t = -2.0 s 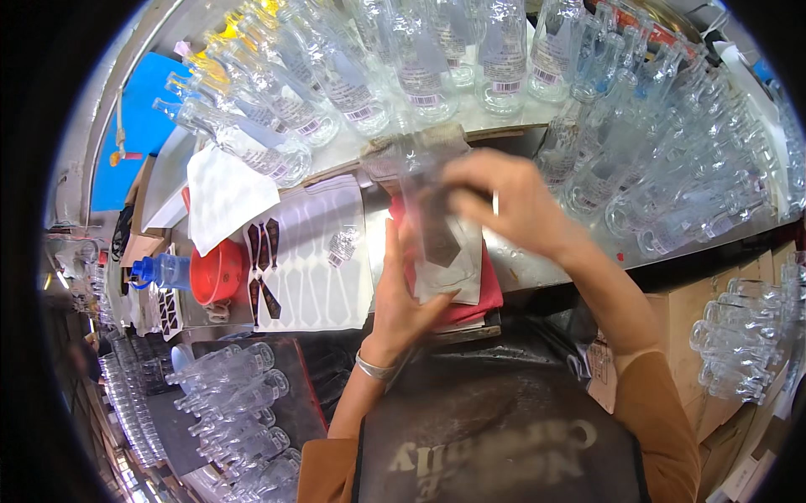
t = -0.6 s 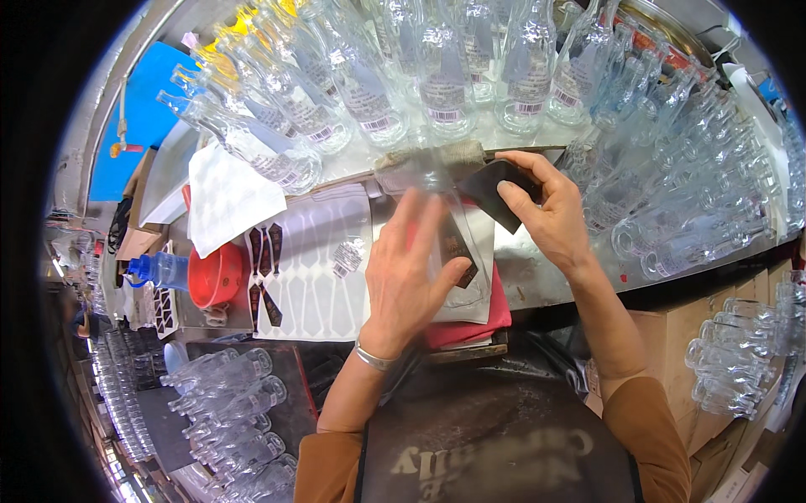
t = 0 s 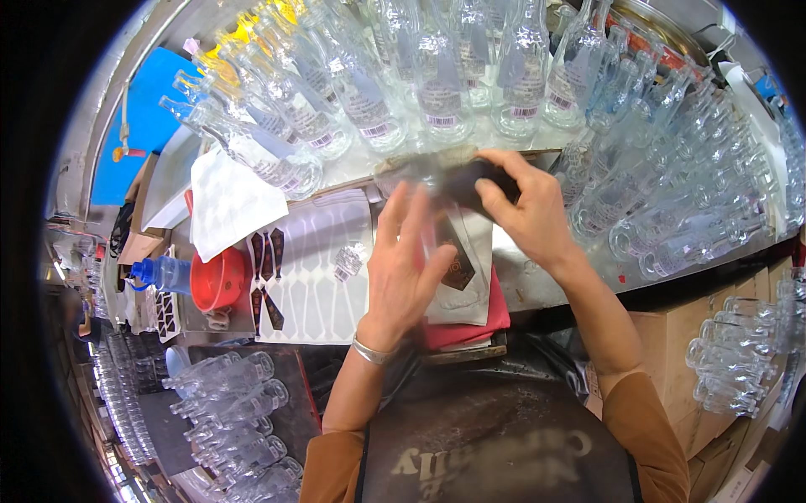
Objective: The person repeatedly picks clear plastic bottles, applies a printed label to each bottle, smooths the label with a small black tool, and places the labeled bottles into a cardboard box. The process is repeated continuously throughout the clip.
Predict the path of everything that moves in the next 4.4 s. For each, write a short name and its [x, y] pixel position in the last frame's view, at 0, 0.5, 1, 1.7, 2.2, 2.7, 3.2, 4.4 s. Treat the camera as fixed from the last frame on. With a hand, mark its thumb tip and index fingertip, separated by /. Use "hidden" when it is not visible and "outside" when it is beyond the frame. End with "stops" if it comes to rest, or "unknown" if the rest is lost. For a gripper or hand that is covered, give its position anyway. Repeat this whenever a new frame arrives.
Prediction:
clear bottle with necktie label: [451, 245] [449, 247] [439, 257] [437, 263] [413, 275] [353, 241] stops
small black scraper: [476, 185] [506, 208] [439, 161] [536, 275] hidden hidden hidden hidden
left hand: [453, 248]/[425, 190] [455, 234]/[432, 188] [452, 305]/[399, 226] [469, 310]/[400, 237] [457, 310]/[417, 254] [296, 215]/[279, 198] [279, 202]/[278, 200] [285, 198]/[284, 201]
right hand: [484, 185]/[482, 155] [516, 196]/[505, 179] [458, 151]/[444, 134] [522, 229]/[501, 243] [500, 287]/[497, 266] [527, 252]/[526, 239] [521, 249]/[521, 235] [442, 262]/[429, 228]

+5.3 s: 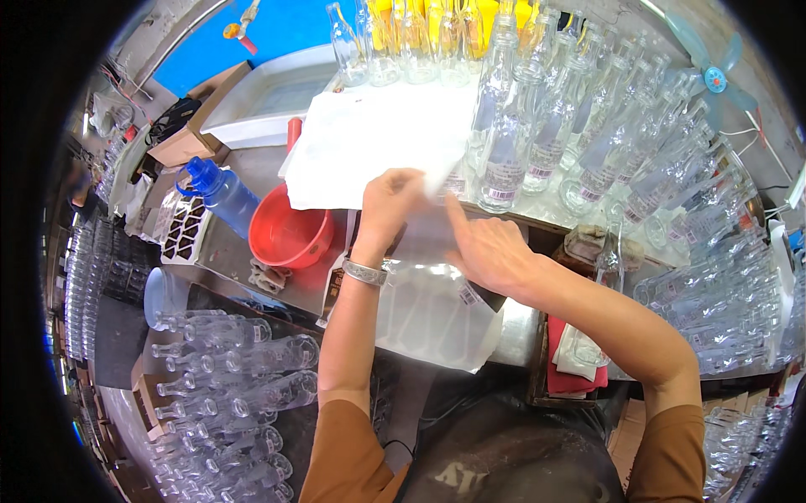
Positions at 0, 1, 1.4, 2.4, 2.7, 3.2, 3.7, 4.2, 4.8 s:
small black scraper: hidden hidden hidden hidden hidden hidden hidden [464, 307] [438, 270]
white cover paper sheet: [378, 145] [374, 136] [350, 129] [386, 127] [389, 107] [365, 128] [374, 137] [363, 135] [336, 147]
clear printed barcode label: [451, 185] [469, 258] [476, 291] [475, 290] [476, 290] [476, 289] [475, 298] [471, 294] [467, 289]
left hand: [418, 179]/[421, 180] [426, 145]/[419, 144] [293, 118]/[291, 122] [384, 103]/[379, 106] [405, 55]/[399, 56] [440, 123]/[437, 123] [395, 159]/[393, 163] [338, 148]/[342, 150] [270, 182]/[270, 181]
right hand: [454, 258]/[456, 196] [460, 329]/[449, 272] [490, 322]/[489, 280] [489, 330]/[481, 288] [489, 328]/[499, 303] [502, 336]/[494, 294] [483, 324]/[472, 289] [409, 275]/[409, 249] [390, 233]/[401, 207]

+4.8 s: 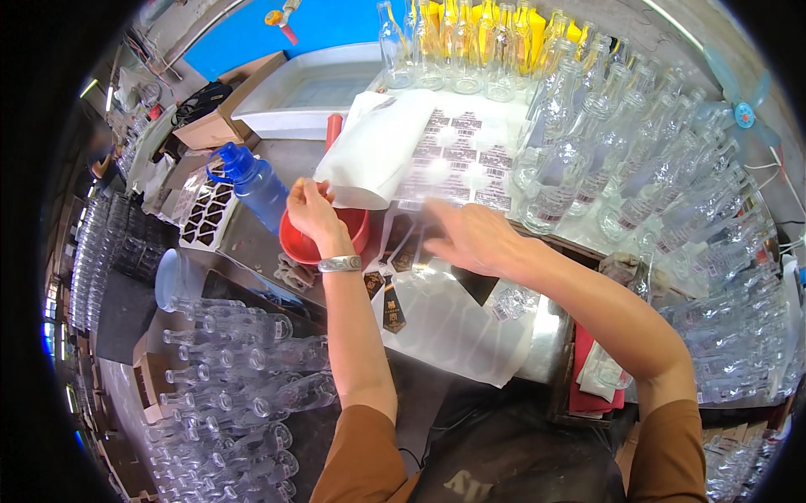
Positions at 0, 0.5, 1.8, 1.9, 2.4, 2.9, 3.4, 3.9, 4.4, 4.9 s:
small black scraper: [476, 284] hidden hidden hidden hidden hidden [551, 323] [617, 376] [648, 390] hidden
white cover paper sheet: [375, 148] [382, 135] [370, 140] [370, 141] [360, 136] [315, 127] [432, 98] [553, 328] [587, 350] [805, 327]
clear printed barcode label: hidden hidden hidden hidden hidden hidden hidden [535, 267] [543, 243] [578, 269]
left hand: [306, 178]/[306, 177] [405, 156]/[380, 144] [409, 121]/[394, 122] [402, 114]/[393, 119] [360, 116]/[364, 120] [294, 101]/[304, 102] [430, 147]/[408, 114] [507, 265]/[498, 208] [532, 223]/[524, 220] [542, 246]/[555, 244]
right hand: [431, 244]/[443, 218] [418, 212]/[421, 211] [516, 340]/[523, 320] [520, 340]/[525, 320] [534, 340]/[533, 316] [537, 348]/[528, 317] [513, 239]/[522, 153] [594, 313]/[565, 313] [641, 334]/[611, 345] unknown

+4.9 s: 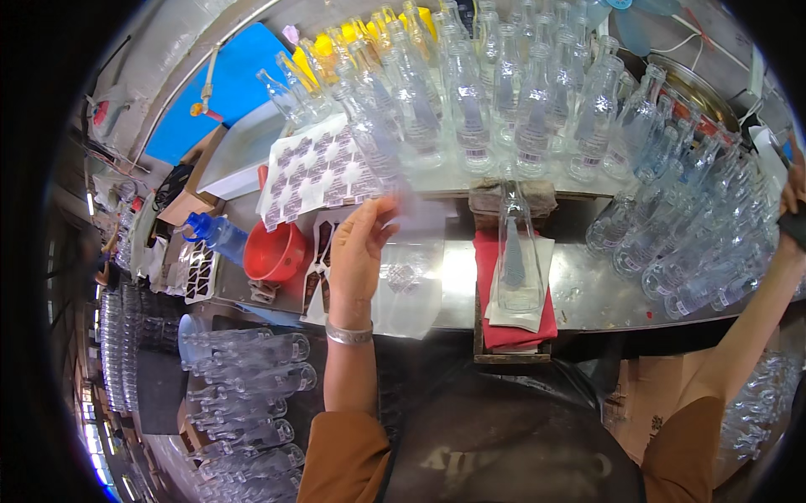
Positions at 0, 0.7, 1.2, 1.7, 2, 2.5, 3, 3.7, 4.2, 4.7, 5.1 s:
small black scraper: [792, 229] [587, 289] [545, 297] [547, 338] [549, 329] [545, 338] [547, 336] [550, 333] [545, 336] [547, 335] [555, 331]
clear printed barcode label: [416, 211] [476, 209] [520, 267] [515, 267] stops
left hand: [365, 205]/[386, 200] [454, 267]/[473, 239] [511, 282]/[485, 228] [510, 278]/[513, 235] [510, 277]/[513, 234] [505, 280]/[511, 236] [502, 277]/[508, 234] [501, 272]/[507, 230] [496, 274]/[506, 235] [498, 270]/[508, 232] [497, 275]/[503, 237]
right hand: [801, 170]/[786, 138] [553, 289]/[557, 285] [524, 248]/[528, 243] [523, 287]/[531, 257] [529, 276]/[529, 258] stops

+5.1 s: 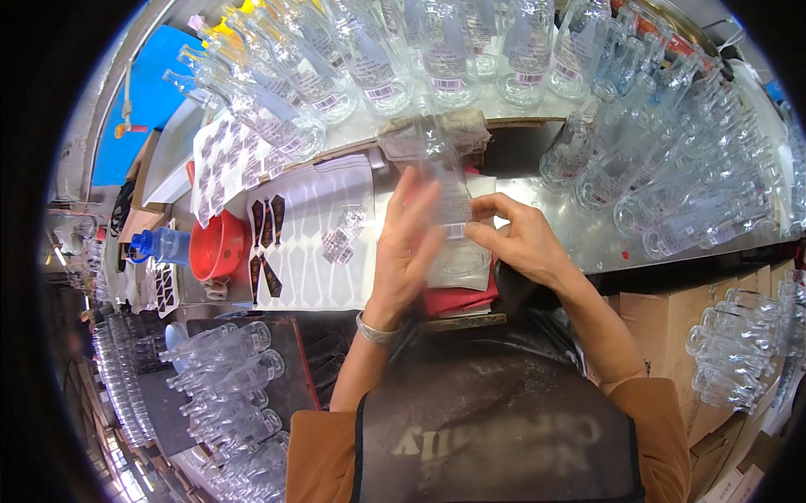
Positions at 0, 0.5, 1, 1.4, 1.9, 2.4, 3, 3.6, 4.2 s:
small black scraper: [513, 287] [519, 285] [514, 286] [514, 286] [526, 260] [489, 190] [463, 207] [436, 227] [485, 149]
left hand: [434, 228]/[434, 183] [444, 232]/[438, 186] [442, 229]/[434, 186] [442, 232]/[435, 187] [442, 232]/[435, 187] [446, 233]/[435, 185] [470, 278]/[408, 204] [467, 273]/[393, 212] [449, 276]/[427, 211]
right hand: [471, 226]/[474, 209] [473, 227]/[474, 209] [470, 227]/[474, 207] [471, 228]/[473, 208] [510, 190]/[495, 202] [492, 183]/[479, 155] [452, 280]/[448, 268] [450, 225]/[447, 211] [488, 179]/[481, 162]

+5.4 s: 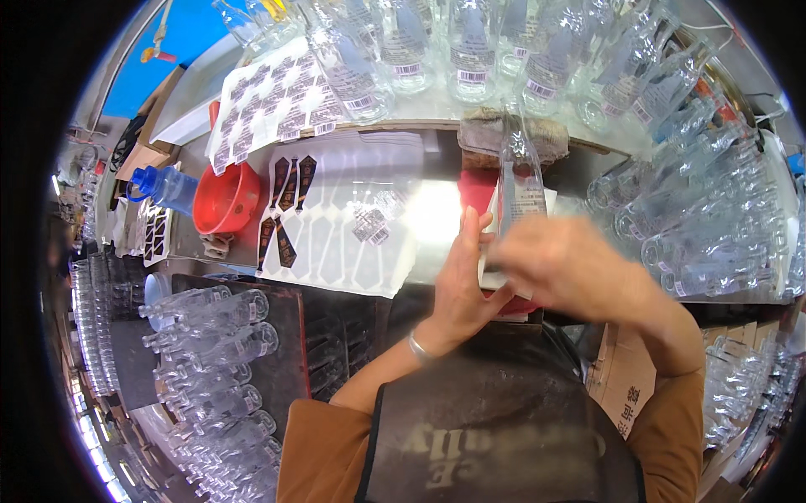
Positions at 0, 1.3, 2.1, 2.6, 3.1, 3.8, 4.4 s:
clear bottle with necktie label: [521, 195] [525, 203] [777, 343] [756, 260] hidden hidden hidden
small black scraper: hidden hidden [778, 340] [750, 267] [754, 276] [696, 397] [683, 313]
clear empty bottle: hidden hidden hidden hidden hidden [709, 388] [623, 273]
left hand: [516, 281]/[473, 207] [517, 205]/[489, 149] [570, 264]/[570, 202] [560, 252]/[567, 205] [563, 257]/[571, 213] [564, 277]/[576, 241] [577, 302]/[597, 222]
right hand: [514, 245]/[512, 229] [577, 154]/[565, 141] [803, 313]/outside [765, 243]/[770, 246] [768, 249]/[777, 252] [724, 380]/[730, 381] [728, 254]/[713, 212]

